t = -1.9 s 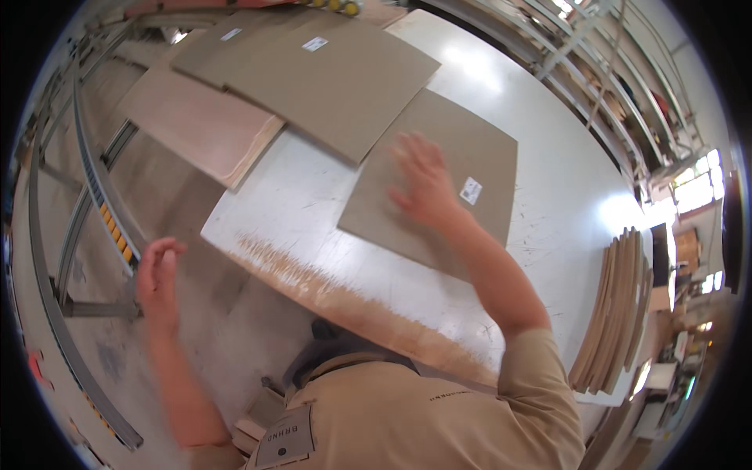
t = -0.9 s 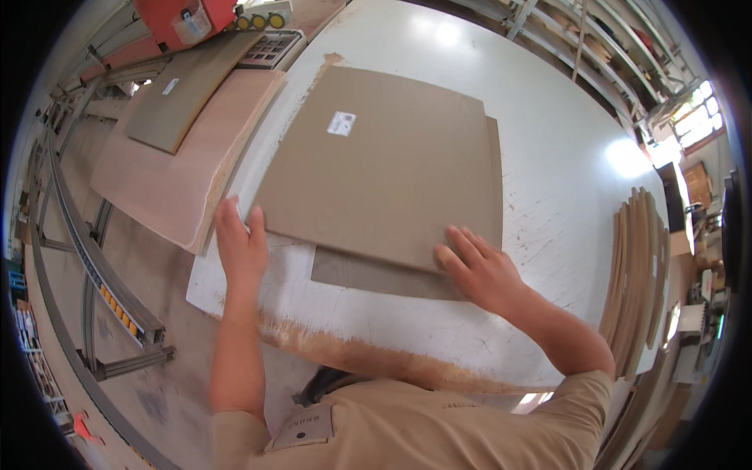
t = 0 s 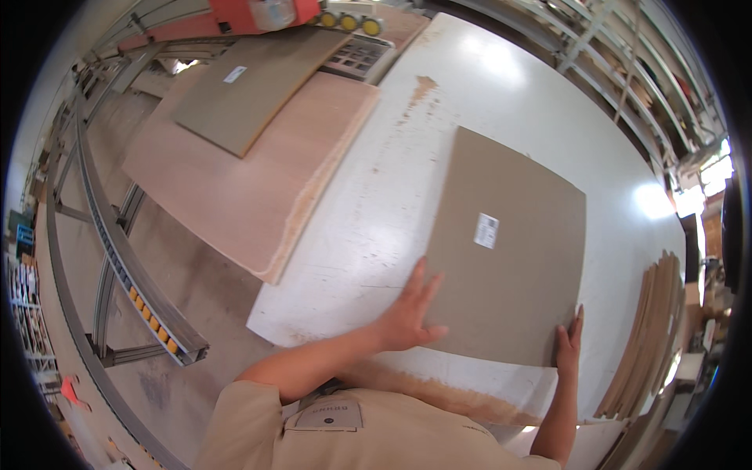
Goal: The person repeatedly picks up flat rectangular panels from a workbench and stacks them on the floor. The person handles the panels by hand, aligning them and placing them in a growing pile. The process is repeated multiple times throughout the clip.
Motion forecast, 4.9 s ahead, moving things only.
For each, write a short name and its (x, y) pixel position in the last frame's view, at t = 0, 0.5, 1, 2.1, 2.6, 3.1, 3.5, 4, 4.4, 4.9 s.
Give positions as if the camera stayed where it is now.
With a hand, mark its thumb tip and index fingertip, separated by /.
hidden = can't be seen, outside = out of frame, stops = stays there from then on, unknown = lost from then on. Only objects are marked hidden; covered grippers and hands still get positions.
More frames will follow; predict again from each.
brown labelled wood panel: (259, 87) (251, 86) (357, 119) (492, 263) (507, 261) (509, 261) (516, 249) stops
brown labelled wood panel: (135, 68) (135, 68) (135, 68) (135, 68) (135, 68) (135, 68) (281, 90) (284, 133) (314, 130) (472, 246)
left hand: (442, 324)/(436, 270) (288, 156)/(261, 129) (264, 143)/(251, 131) (429, 230)/(417, 198) (439, 238)/(429, 202) (461, 263)/(452, 221) (283, 147)/(265, 134) (350, 189)/(331, 168) (245, 238)/(230, 233) (302, 251)/(313, 228)
right hand: (559, 329)/(580, 305) (401, 188)/(423, 159) (429, 158)/(437, 162) (562, 307)/(575, 298) (559, 301)/(575, 284) (565, 312)/(588, 294) (505, 262)/(523, 226) (427, 158)/(410, 161) (390, 159)/(390, 155) (543, 248)/(531, 233)

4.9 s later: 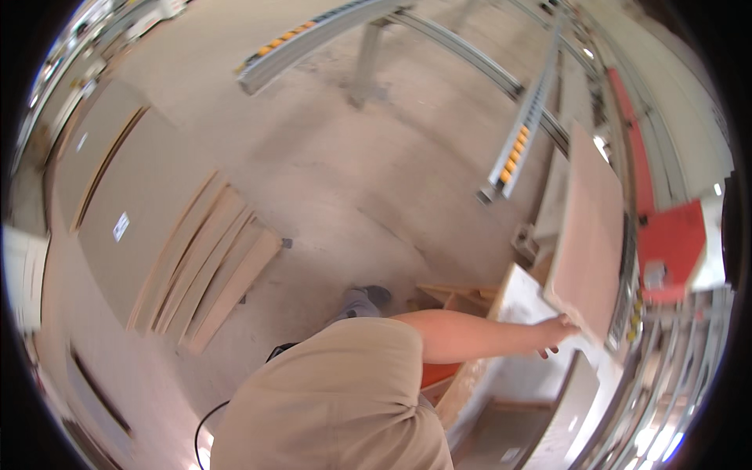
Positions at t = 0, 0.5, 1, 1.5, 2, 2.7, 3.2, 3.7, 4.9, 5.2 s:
brown labelled wood panel: (562, 417) (502, 469) (499, 445) (488, 441) (475, 435) (468, 422) (435, 440) (417, 446) (86, 206) (72, 173)
left hand: (580, 329)/(569, 325) (512, 415)/(516, 409) (477, 413)/(499, 393) (457, 437)/(467, 412) (433, 439)/(427, 429) (430, 437)/(444, 402) (387, 406)/(389, 406) (354, 399)/(376, 384) (55, 287)/(60, 266) (45, 248)/(51, 241)
right hand: (516, 461)/(516, 452) outside outside (530, 464)/(526, 463) (517, 468)/(510, 468) (537, 458)/(531, 456) outside outside (165, 80)/(166, 83) (124, 85)/(126, 92)

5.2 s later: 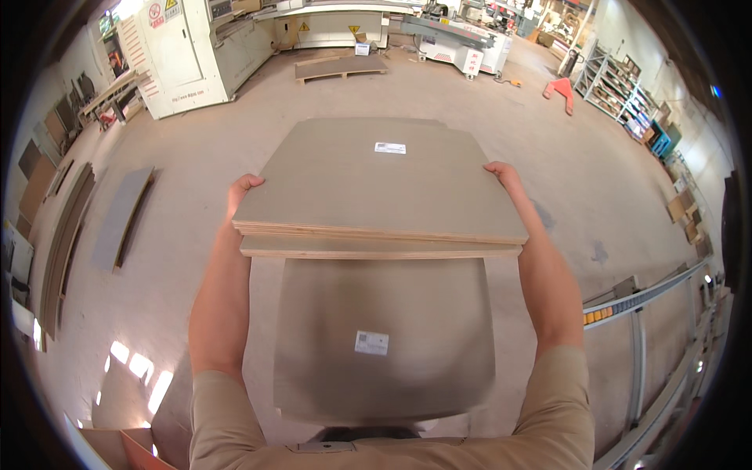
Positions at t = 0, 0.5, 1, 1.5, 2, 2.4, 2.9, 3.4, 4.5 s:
brown labelled wood panel: (380, 179) (385, 169) (389, 168) (400, 156) stops
left hand: (258, 177)/(272, 182) (274, 171)/(288, 177) (286, 174)/(306, 178) (279, 169)/(272, 168) (379, 282)/(378, 242) (382, 309)/(379, 283) (458, 456)/(464, 449) unknown
right hand: (485, 164)/(477, 170) (478, 168)/(466, 174) (490, 174)/(475, 180) (511, 193)/(516, 186) outside/(501, 462) outside outside outside unknown

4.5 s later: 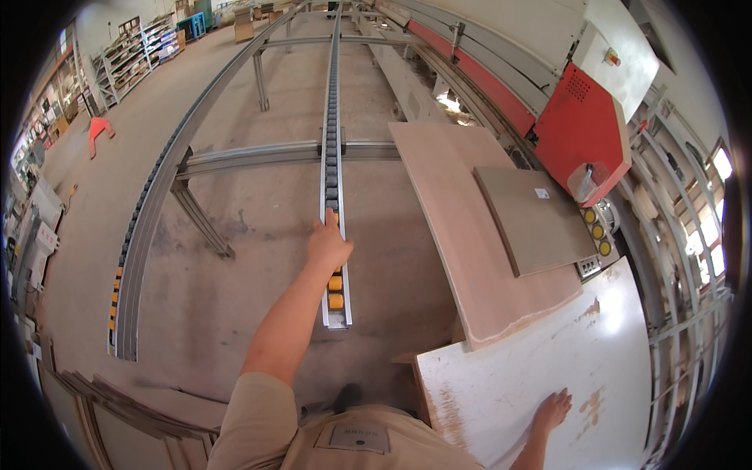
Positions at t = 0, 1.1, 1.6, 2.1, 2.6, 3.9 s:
brown labelled wood panel: (535, 217) (561, 257) (567, 312) (569, 372) (557, 394) (557, 394)
left hand: (346, 241)/(325, 208) (333, 238)/(317, 208) (338, 233)/(320, 199) (357, 238)/(338, 210) (350, 241)/(332, 214) (346, 220)/(330, 192)
right hand: (554, 395)/(565, 390) (563, 307)/(574, 313) (559, 360)/(558, 349) (568, 413)/(570, 408) (595, 441)/(595, 440) (543, 273)/(555, 259)

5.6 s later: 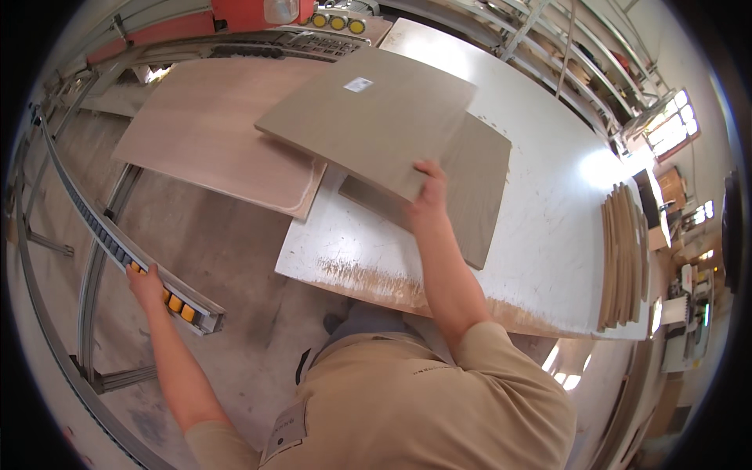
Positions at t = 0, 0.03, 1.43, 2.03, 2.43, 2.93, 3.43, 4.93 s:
brown labelled wood panel: (370, 117) (377, 122) (435, 173) (433, 172) (435, 175) (420, 173) (431, 192) (369, 403)
left hand: (150, 263)/(126, 262) (150, 262)/(126, 261) (149, 263)/(126, 264) (148, 266)/(125, 266) (150, 264)/(127, 266) (153, 262)/(128, 265) (364, 330)/(319, 328) (423, 465)/(389, 458)
right hand: (416, 161)/(416, 148) (428, 169)/(425, 158) (492, 187)/(514, 180) (494, 186)/(508, 179) (496, 186)/(511, 173) (352, 157)/(351, 156) (445, 114)/(449, 104) (378, 209)/(362, 221)

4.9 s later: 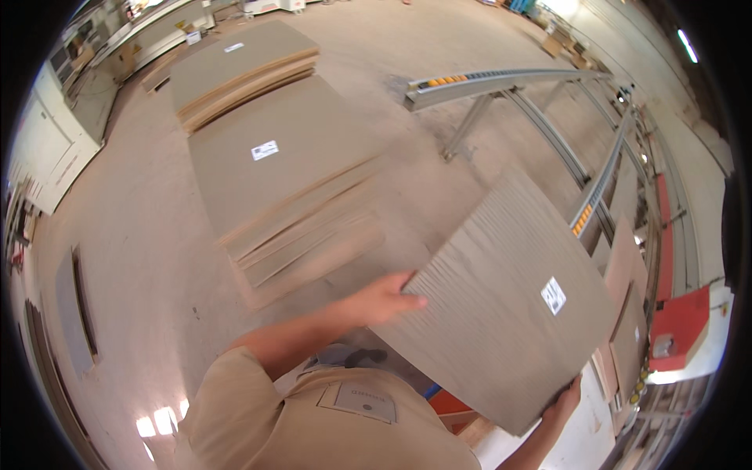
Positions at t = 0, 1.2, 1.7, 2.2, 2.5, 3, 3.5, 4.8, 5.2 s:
brown labelled wood panel: (505, 305) (238, 62) (239, 67) (228, 68) (231, 64) (208, 78) hidden hidden hidden
brown labelled wood panel: hidden hidden hidden hidden hidden hidden (647, 302) (630, 348) (609, 381)
left hand: (426, 303)/(434, 281) (158, 90)/(164, 91) (185, 102)/(181, 105) (159, 110)/(159, 111) (149, 108)/(156, 111) (117, 186)/(116, 181) (270, 52)/(270, 57) (591, 350)/(601, 345) (628, 322)/(629, 311)
right hand: (579, 372)/(567, 363) (302, 21)/(307, 28) (311, 35)/(309, 37) (316, 29)/(310, 36) (314, 26)/(309, 34) (313, 77)/(316, 75) (567, 288)/(585, 276) (590, 385)/(579, 404) (582, 402)/(570, 417)

